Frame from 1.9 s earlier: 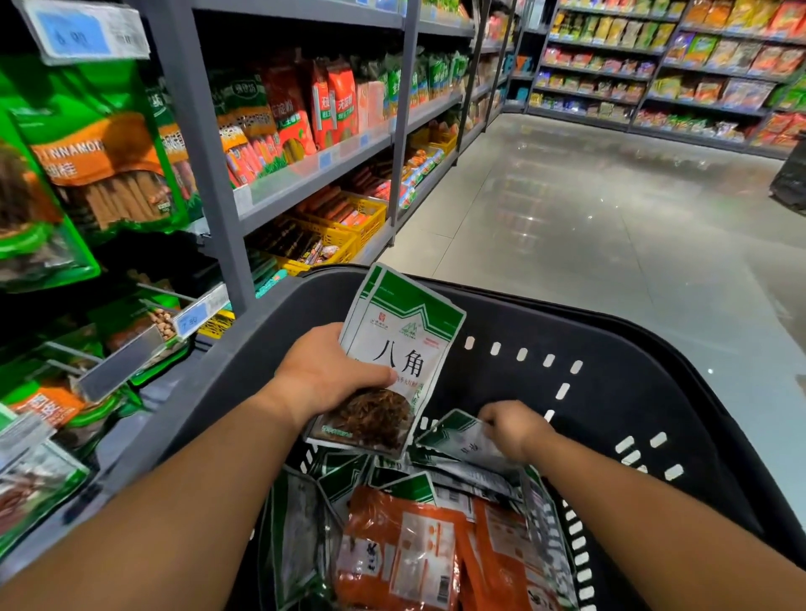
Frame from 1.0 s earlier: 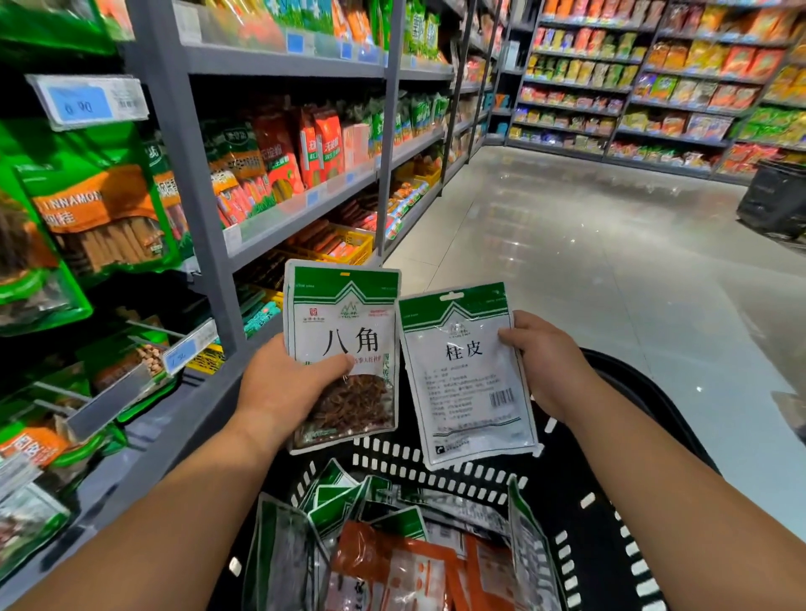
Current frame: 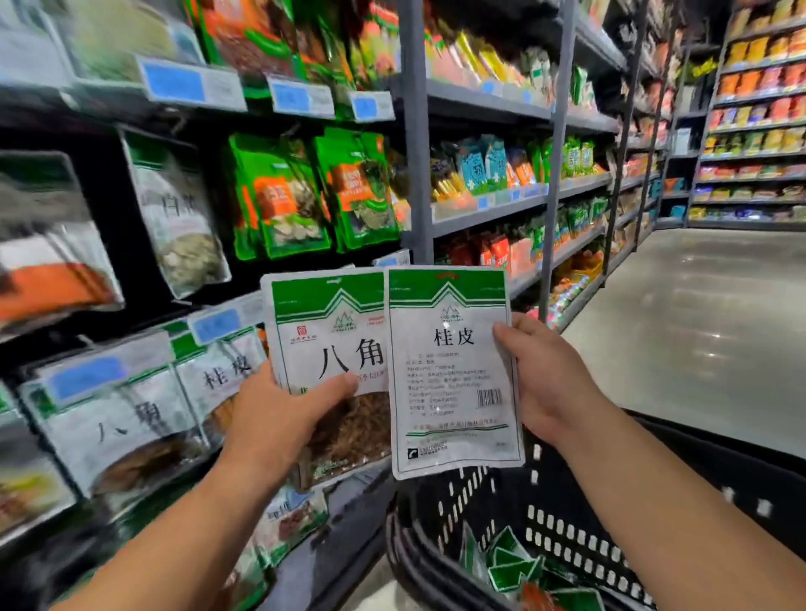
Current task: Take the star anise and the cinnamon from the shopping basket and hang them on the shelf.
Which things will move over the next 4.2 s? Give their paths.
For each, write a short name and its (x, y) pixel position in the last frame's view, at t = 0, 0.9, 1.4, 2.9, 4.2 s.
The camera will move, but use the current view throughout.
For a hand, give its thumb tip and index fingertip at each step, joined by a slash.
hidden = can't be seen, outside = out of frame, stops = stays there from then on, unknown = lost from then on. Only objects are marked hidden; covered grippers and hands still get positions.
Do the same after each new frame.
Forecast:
star anise packet: (335, 372) outside outside outside (27, 446)
cinnamon packet: (453, 369) outside outside (63, 460) (231, 407)
left hand: (356, 382)/(334, 359) outside outside outside (30, 463)/(12, 435)
right hand: (493, 327)/(474, 324) (65, 381)/(39, 414) (46, 410)/(77, 387) (194, 420)/(165, 397) (287, 397)/(266, 376)

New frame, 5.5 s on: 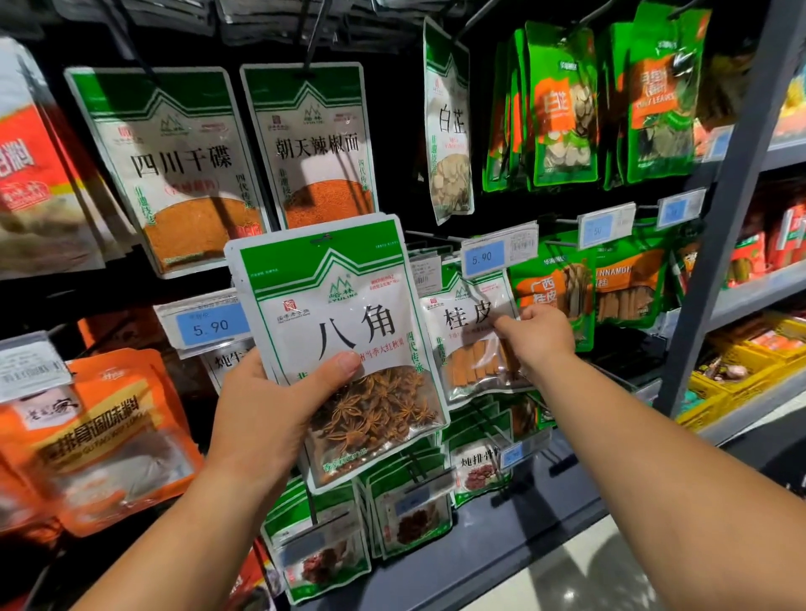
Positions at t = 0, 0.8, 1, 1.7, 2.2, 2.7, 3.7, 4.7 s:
star anise packet: (345, 349) (324, 372) (331, 379) (464, 401) (435, 387) (411, 379) (386, 351) (398, 357)
cinnamon packet: (471, 334) (447, 328) (447, 328) (447, 328) (447, 328) (447, 328) (447, 328) hidden
cinnamon packet: hidden hidden hidden (237, 399) (223, 398) (222, 397) (222, 405) (421, 365)
left hand: (352, 369)/(333, 332) (325, 391)/(312, 354) (328, 401)/(309, 359) (263, 414)/(254, 387) (248, 406)/(231, 375) (247, 408)/(229, 377) (252, 417)/(240, 385) (413, 435)/(411, 346)
right hand: (497, 321)/(526, 329) (460, 325)/(457, 358) (399, 350)/(402, 372) (491, 389)/(483, 369) (461, 375)/(456, 358) (439, 368)/(436, 357) (421, 350)/(446, 362) (422, 375)/(406, 342)

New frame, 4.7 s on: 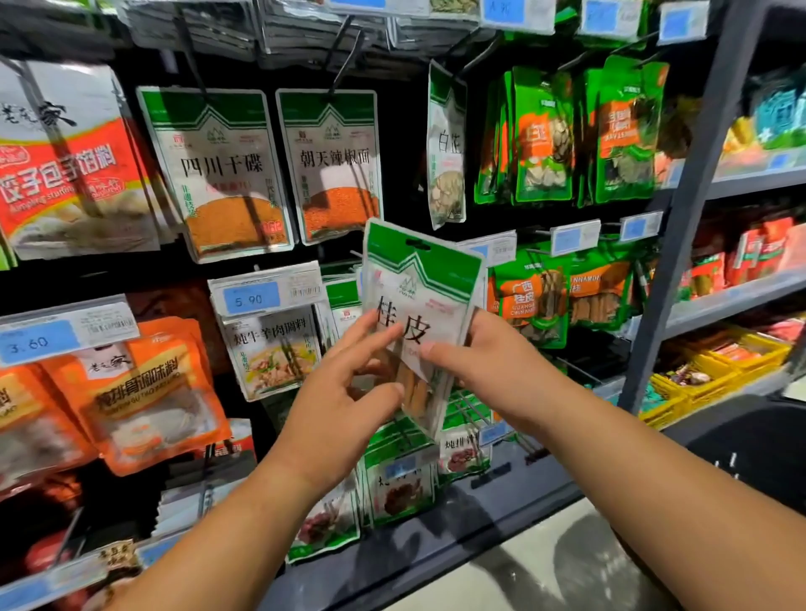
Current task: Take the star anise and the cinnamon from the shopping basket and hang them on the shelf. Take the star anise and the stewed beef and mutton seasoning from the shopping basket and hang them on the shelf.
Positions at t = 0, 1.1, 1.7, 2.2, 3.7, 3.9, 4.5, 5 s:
cinnamon packet: (416, 325) (491, 343) (482, 331) (465, 325) (520, 335) (520, 335) hidden hidden
left hand: (407, 383)/(408, 319) (465, 253)/(444, 258) (461, 250)/(439, 268) (462, 251)/(441, 270) (762, 507)/(732, 453) outside outside outside
right hand: (416, 343)/(404, 318) (507, 333)/(499, 312) (495, 318)/(493, 305) (479, 310)/(502, 334) outside outside outside outside

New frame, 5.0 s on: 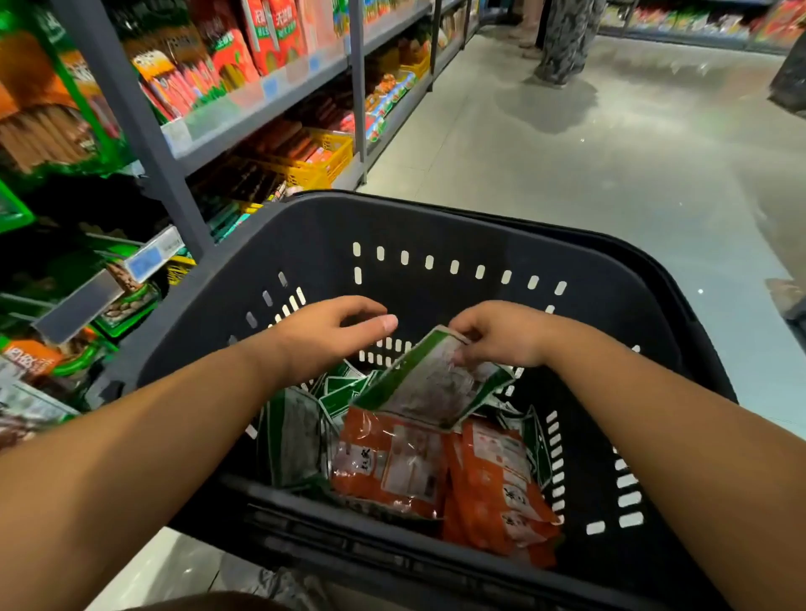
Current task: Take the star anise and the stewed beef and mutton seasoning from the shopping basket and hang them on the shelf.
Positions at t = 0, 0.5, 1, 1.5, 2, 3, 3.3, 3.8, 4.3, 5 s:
green and white seasoning packet: (432, 380) (409, 313) (345, 292) (347, 295) (326, 287) (308, 293) (272, 254) (292, 248) (285, 239) (268, 231)
star anise packet: hidden hidden hidden (436, 389) (449, 336) (374, 303) (333, 283) (345, 287) (335, 284) (323, 273)
stewed beef and mutton seasoning packet: hidden hidden hidden hidden hidden hidden hidden (423, 395) (431, 349) (414, 285)
left hand: (402, 323)/(395, 315) (376, 321)/(378, 298) (346, 319)/(339, 304) (350, 321)/(340, 308) (332, 309)/(321, 300) (375, 320)/(368, 297) (343, 299)/(326, 276) (348, 309)/(332, 283) (340, 302)/(320, 282) (347, 287)/(333, 269)
right hand: (454, 359)/(449, 357) (439, 296)/(422, 287) (418, 363)/(427, 349) (440, 389)/(452, 392) (455, 304)/(456, 320) (408, 273)/(399, 280) (402, 342)/(413, 340) (425, 405)/(428, 396) (445, 337)/(448, 352) (445, 281)/(434, 290)

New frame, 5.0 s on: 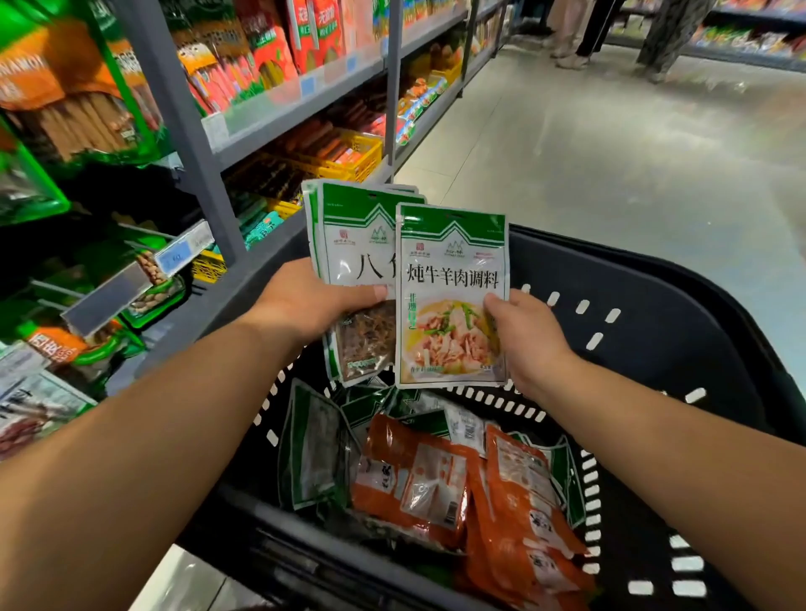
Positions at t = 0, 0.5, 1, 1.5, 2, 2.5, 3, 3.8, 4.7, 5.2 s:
green and white seasoning packet: (311, 233) (334, 205) (358, 177) (350, 170) (320, 107) outside hidden hidden hidden hidden
star anise packet: (360, 280) (345, 274) (322, 248) (324, 243) (290, 201) (79, 123) hidden hidden hidden hidden
stewed beef and mutton seasoning packet: (451, 296) (423, 296) (387, 285) (384, 276) (362, 239) (240, 197) outside hidden hidden hidden
star anise packet: hidden hidden hidden (421, 407) (443, 360) (425, 304) (177, 230) hidden hidden hidden
left hand: (385, 295)/(370, 276) (403, 309)/(394, 287) (380, 302)/(365, 278) (374, 295)/(358, 272) (356, 259)/(330, 237) (234, 222)/(199, 181) outside unknown
right hand: (485, 295)/(472, 303) (456, 291)/(440, 296) (440, 314)/(433, 344) (436, 429)/(436, 430) (480, 332)/(463, 323) (484, 244)/(464, 239) (277, 60)/(239, 69) unknown

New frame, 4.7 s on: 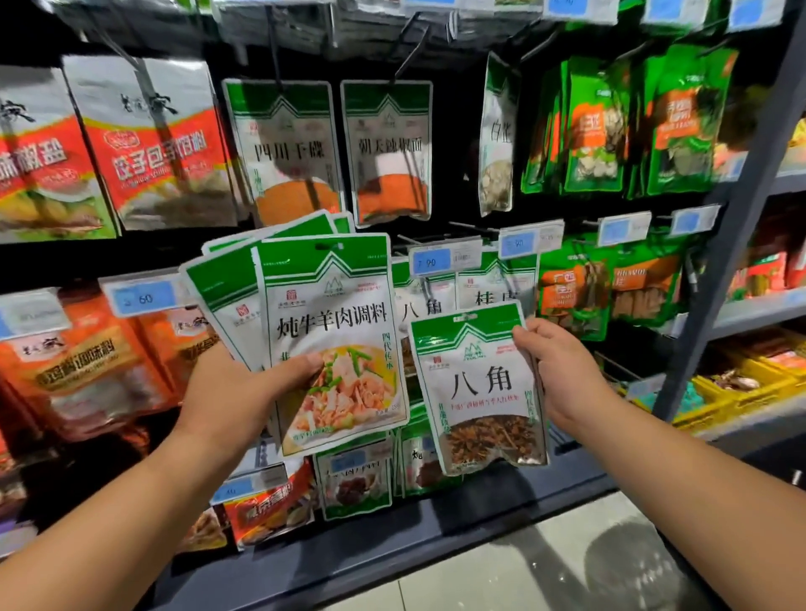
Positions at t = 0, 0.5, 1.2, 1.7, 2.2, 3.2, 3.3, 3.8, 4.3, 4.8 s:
green and white seasoning packet: (271, 232) (273, 235) (273, 232) (271, 234) (270, 239) (273, 256) (276, 254) (283, 255) (278, 262) (259, 268)
star anise packet: (234, 306) (248, 304) (251, 302) (249, 303) (246, 305) (240, 325) (243, 325) (251, 334) (222, 337) (198, 347)
stewed beef and mutton seasoning packet: (334, 343) (340, 332) (343, 326) (343, 326) (341, 332) (340, 357) (342, 359) (353, 365) (411, 360) (358, 371)
star anise packet: (479, 388) (449, 346) (449, 332) (442, 328) (439, 319) (430, 305) stops
left hand: (318, 362)/(305, 360) (330, 350)/(320, 350) (331, 344)/(324, 330) (328, 348)/(321, 329) (323, 354)/(318, 325) (318, 376)/(313, 341) (321, 378)/(314, 343) (308, 371)/(302, 346) (228, 354)/(217, 327) (202, 363)/(195, 336)
right hand: (511, 329)/(509, 343) (479, 298)/(470, 307) (474, 284)/(473, 292) (468, 292)/(453, 314) (450, 319)/(470, 338) (395, 321)/(391, 341) (377, 342)/(389, 360) (390, 350)/(381, 342) (437, 344)/(430, 331) (375, 350)/(377, 341)

